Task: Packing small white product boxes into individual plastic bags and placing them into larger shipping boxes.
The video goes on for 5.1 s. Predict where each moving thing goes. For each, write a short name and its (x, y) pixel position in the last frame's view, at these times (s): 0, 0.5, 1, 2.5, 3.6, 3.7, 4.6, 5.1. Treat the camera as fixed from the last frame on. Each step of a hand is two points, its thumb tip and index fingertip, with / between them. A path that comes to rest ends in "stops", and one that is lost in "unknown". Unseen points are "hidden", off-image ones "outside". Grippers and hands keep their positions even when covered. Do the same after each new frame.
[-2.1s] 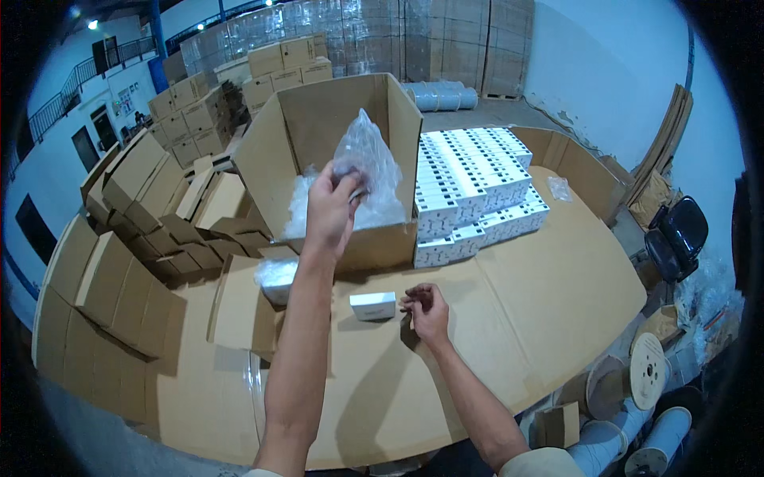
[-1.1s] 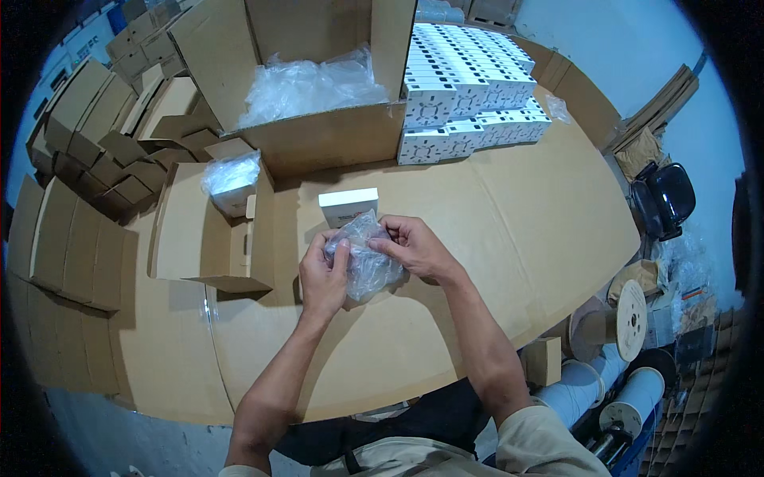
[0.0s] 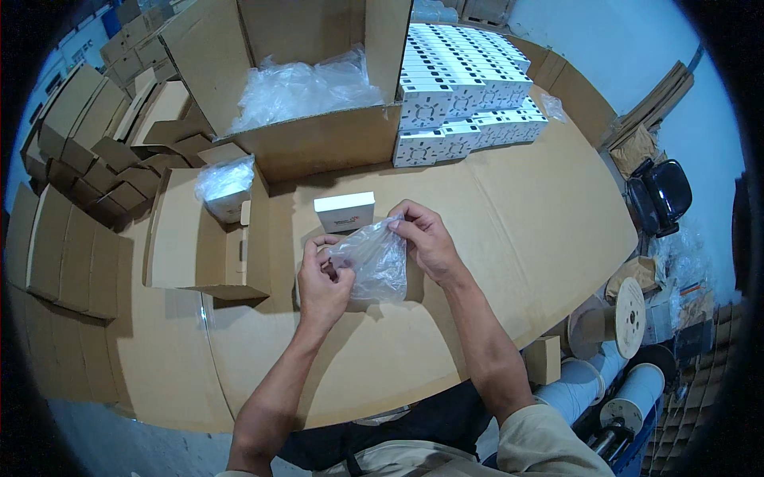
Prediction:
clear plastic bag: (372, 262) (374, 257) (350, 264) (385, 263) (363, 257) (358, 265) (341, 257) (349, 249)
left hand: (347, 269)/(337, 242) (338, 249)/(340, 246) (304, 238)/(318, 244) (349, 264)/(350, 251) (336, 249)/(339, 260) (334, 246)/(337, 256) (313, 241)/(319, 243) (354, 253)/(339, 236)
right hand: (390, 220)/(389, 225) (394, 208)/(388, 217) (380, 290)/(378, 282) (404, 215)/(398, 228) (387, 216)/(377, 218) (377, 223)/(370, 228) (362, 234)/(366, 236) (376, 225)/(374, 231)

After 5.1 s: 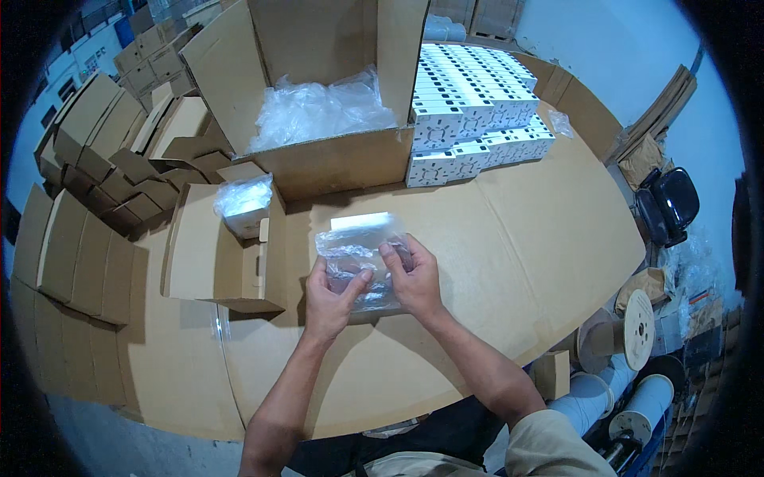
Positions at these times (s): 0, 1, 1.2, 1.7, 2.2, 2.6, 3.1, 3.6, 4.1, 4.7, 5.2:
small white product box: (361, 228) (361, 228) (361, 228) (361, 228) (361, 228) (361, 228) (361, 230) (386, 188) (378, 209) (367, 237) (354, 243)
left hand: (367, 270)/(353, 254) (373, 279)/(360, 259) (366, 276)/(352, 257) (379, 295)/(362, 263) (379, 293)/(364, 268) (379, 292)/(364, 266) (371, 282)/(357, 261) (374, 287)/(360, 264) (374, 288)/(359, 266) (374, 287)/(357, 264) (345, 258)/(349, 256)
right hand: (388, 243)/(386, 249) (380, 254)/(380, 240) (380, 259)/(382, 249) (370, 274)/(367, 263) (396, 233)/(388, 234) (416, 214)/(395, 204) (391, 234)/(380, 214) (411, 204)/(420, 188) (414, 206)/(421, 197) (397, 220)/(403, 213) (391, 218)/(389, 216)

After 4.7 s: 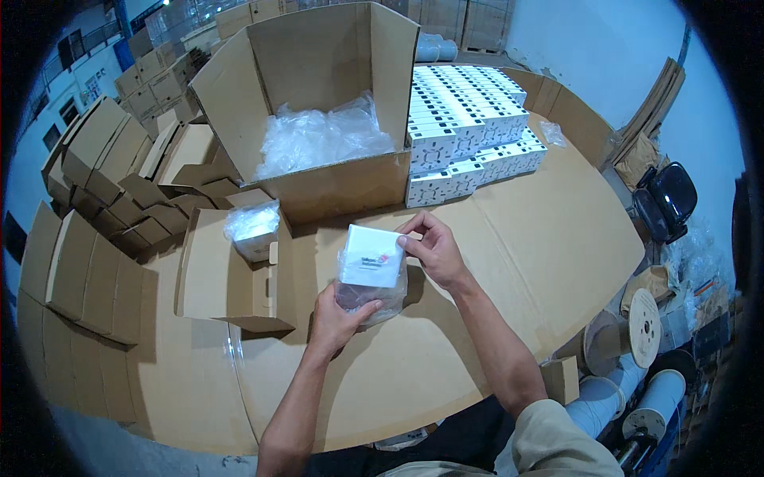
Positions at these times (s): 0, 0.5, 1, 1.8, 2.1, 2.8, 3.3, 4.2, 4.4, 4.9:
clear plastic bag: (371, 284) (366, 280) (364, 278) (361, 271) (361, 271) (363, 274) (361, 274) (370, 276) (376, 275) (364, 276)
small white product box: (372, 256) (360, 263) (362, 274) (363, 274) (363, 274) (366, 279) (365, 277) (371, 278) (377, 275) (364, 278)
left hand: (380, 304)/(364, 282) (352, 277)/(355, 275) (350, 273)/(351, 269) (335, 263)/(340, 256) (357, 276)/(350, 261) (342, 264)/(334, 277) (341, 263)/(332, 278) (350, 274)/(338, 267) (371, 286)/(370, 267) (367, 278)/(358, 265)
right hand: (400, 239)/(406, 233) (395, 238)/(392, 236) (381, 259)/(382, 264) (383, 252)/(371, 246) (377, 271)/(369, 259) (382, 260)/(399, 263) (392, 280)/(377, 268) (389, 277)/(379, 261) stops

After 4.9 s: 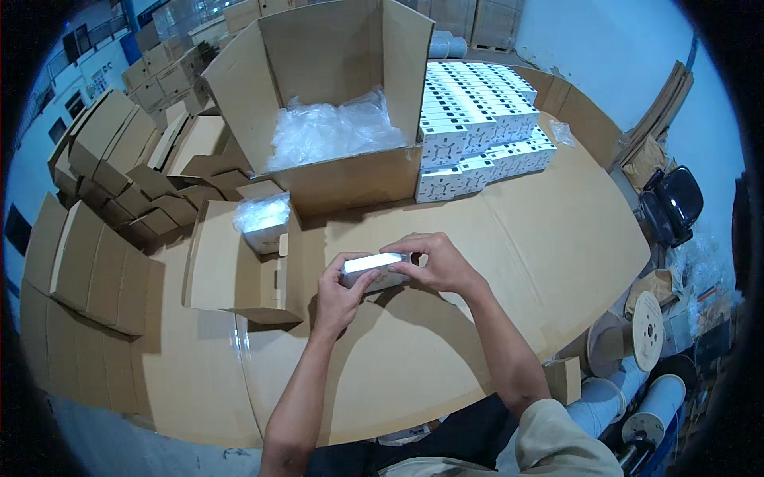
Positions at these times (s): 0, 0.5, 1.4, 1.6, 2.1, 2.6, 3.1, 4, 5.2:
clear plastic bag: (374, 270) (380, 248) (270, 214) (269, 222) (271, 233) (274, 237) (266, 241) stops
small white product box: (374, 271) (379, 250) (266, 217) (266, 225) (269, 240) (272, 244) stops
left hand: (377, 271)/(368, 258) (376, 303)/(346, 269) (371, 377)/(343, 342) (370, 377)/(343, 342) (371, 377)/(344, 343) (374, 366)/(348, 331) (377, 268)/(359, 238) (372, 251)/(354, 224) (366, 258)/(350, 230)
right hand: (394, 269)/(385, 253) (400, 248)/(396, 234) (298, 214)/(289, 197) (293, 219)/(278, 203) (287, 231)/(287, 222) (301, 242)/(290, 216) (475, 224)/(468, 203) (532, 107)/(529, 93) (535, 136)/(532, 122)

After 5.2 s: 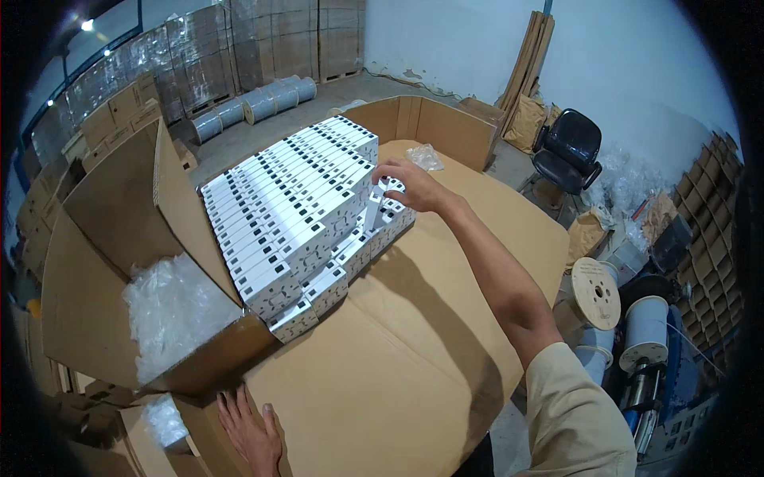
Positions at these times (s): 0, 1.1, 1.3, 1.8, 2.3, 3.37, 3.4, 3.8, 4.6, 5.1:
small white product box: (375, 205) (273, 422) (260, 413) (244, 403) (261, 391) (263, 398) (261, 400) (258, 409) stops
left hand: (267, 409)/(240, 388) (246, 416)/(253, 405) (230, 414)/(248, 404) (229, 408)/(230, 394) (257, 409)/(235, 390) (266, 414)/(246, 396) (262, 415)/(241, 397) (202, 390)/(191, 378) (178, 257)/(161, 257) (187, 253)/(180, 250)
right hand: (386, 195)/(375, 182) (282, 409)/(269, 396) (271, 412)/(261, 397) (273, 404)/(268, 388) (288, 385)/(283, 369) (301, 385)/(288, 371) (302, 382)/(288, 369) (314, 366)/(302, 358) (312, 378)/(303, 371) (315, 380)/(305, 372)

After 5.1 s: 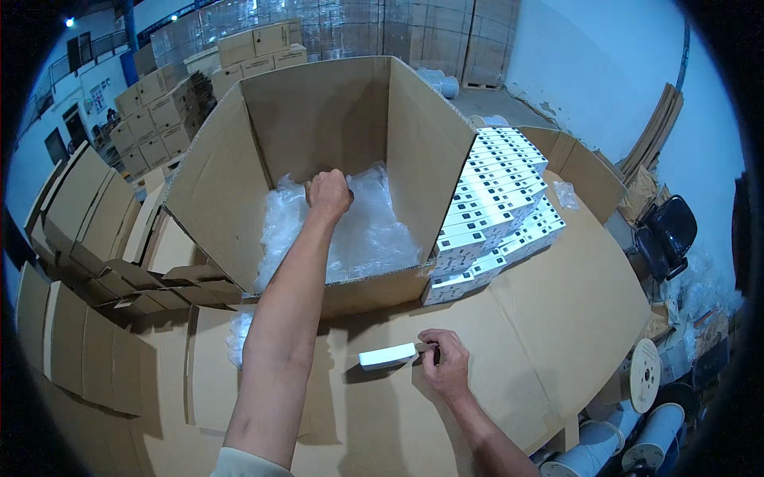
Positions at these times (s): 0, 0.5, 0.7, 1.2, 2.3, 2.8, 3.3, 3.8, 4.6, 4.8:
clear plastic bag: hidden (348, 143) (366, 177) (400, 402) (404, 406) (402, 406) (404, 405) (399, 406) (400, 400) (403, 399)
left hand: (345, 190)/(336, 184) (324, 133)/(317, 133) (318, 155)/(313, 151) (367, 391)/(366, 385) (380, 383)/(380, 380) (375, 380)/(376, 382) (378, 381)/(372, 384) (365, 378)/(364, 379) (365, 380)/(368, 390) (362, 378)/(364, 386)
right hand: (431, 350)/(427, 339) (428, 343)/(424, 335) (428, 337)/(423, 331) (442, 373)/(426, 375) (434, 370)/(425, 377) (435, 373)/(426, 377) (442, 369)/(434, 373) (430, 374)/(425, 377) (439, 367)/(434, 375) (446, 365)/(439, 372)

